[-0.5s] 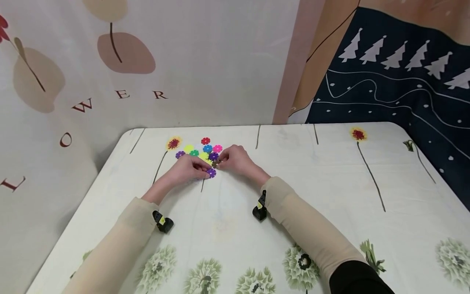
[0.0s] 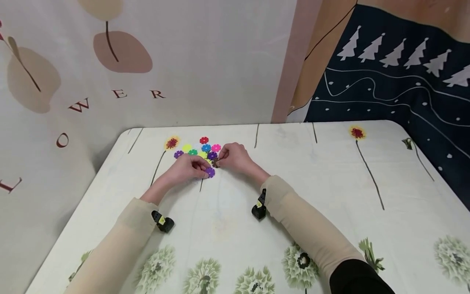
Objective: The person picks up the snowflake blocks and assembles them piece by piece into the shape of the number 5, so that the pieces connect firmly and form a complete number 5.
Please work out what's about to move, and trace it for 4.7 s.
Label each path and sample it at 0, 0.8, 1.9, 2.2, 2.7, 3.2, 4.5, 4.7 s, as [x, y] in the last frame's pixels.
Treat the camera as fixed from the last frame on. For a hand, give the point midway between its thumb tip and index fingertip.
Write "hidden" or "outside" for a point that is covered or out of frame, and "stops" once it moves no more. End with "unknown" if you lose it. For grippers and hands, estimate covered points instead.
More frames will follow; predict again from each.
purple snowflake block: [210, 172] [212, 171] [251, 151] [254, 150] [255, 149] [254, 147] [257, 149] [259, 150]
brown snowflake block: [215, 163] [239, 153] [259, 150] [259, 149] [261, 149] [261, 147] hidden hidden
left hand: [202, 172] [203, 170] [241, 151] [244, 151] [245, 150] [245, 148] [212, 154] [202, 162]
right hand: [212, 162] [234, 151] [255, 147] [256, 146] [256, 146] [257, 144] [254, 147] [255, 147]

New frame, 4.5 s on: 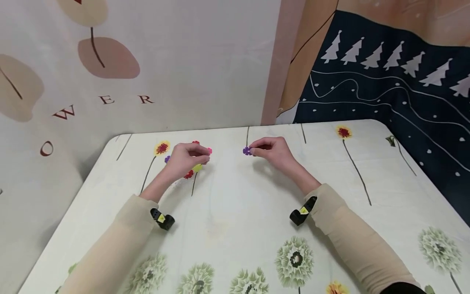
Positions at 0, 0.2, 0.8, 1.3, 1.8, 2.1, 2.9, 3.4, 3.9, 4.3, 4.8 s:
white snowflake block: [178, 183] [178, 183] hidden hidden [189, 179] [198, 176] [235, 159] [239, 157] stops
left hand: [203, 157] [193, 165] [182, 183] [183, 184] [184, 181] [193, 174] [227, 155] [230, 153] stops

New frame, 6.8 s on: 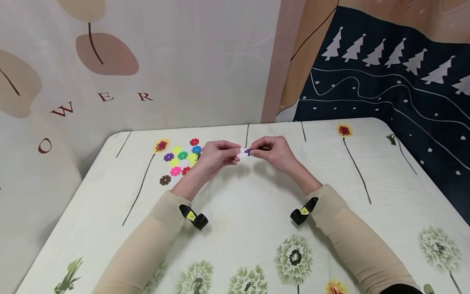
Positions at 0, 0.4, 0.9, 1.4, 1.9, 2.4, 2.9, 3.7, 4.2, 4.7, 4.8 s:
yellow snowflake block: hidden hidden hidden [197, 166] [197, 166] [197, 165] [196, 165] [224, 158] [233, 157] [238, 158] [239, 159]
left hand: [233, 148] [233, 148] [233, 150] [202, 147] [191, 161] [191, 166] [192, 167] [217, 158] [224, 158] [229, 159] [230, 159]

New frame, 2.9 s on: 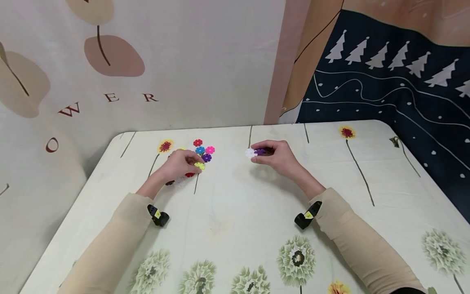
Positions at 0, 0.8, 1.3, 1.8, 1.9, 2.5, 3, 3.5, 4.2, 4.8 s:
yellow snowflake block: [200, 166] [228, 159] [237, 158] [242, 159] stops
left hand: [195, 168] [221, 158] [228, 158] [233, 160] stops

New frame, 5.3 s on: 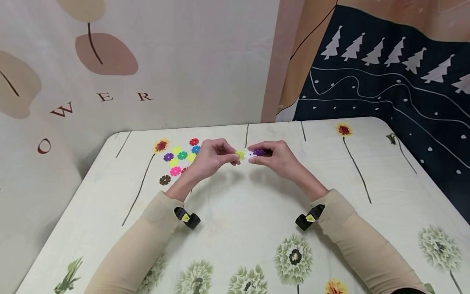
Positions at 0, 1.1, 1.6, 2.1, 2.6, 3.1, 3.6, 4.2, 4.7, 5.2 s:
left hand: [231, 156] [230, 156] [233, 160] [234, 161] [223, 162] [189, 164] [182, 172] [180, 174] stops

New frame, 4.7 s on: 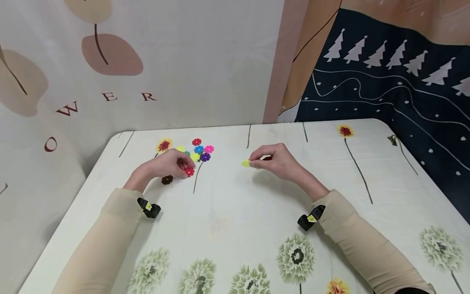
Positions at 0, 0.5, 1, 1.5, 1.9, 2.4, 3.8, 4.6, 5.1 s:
red snowflake block: [189, 171] [190, 172] [190, 171] [194, 172] [218, 169] [235, 165] stops
left hand: [183, 173] [183, 175] [184, 174] [189, 171] [212, 166] [227, 162] stops

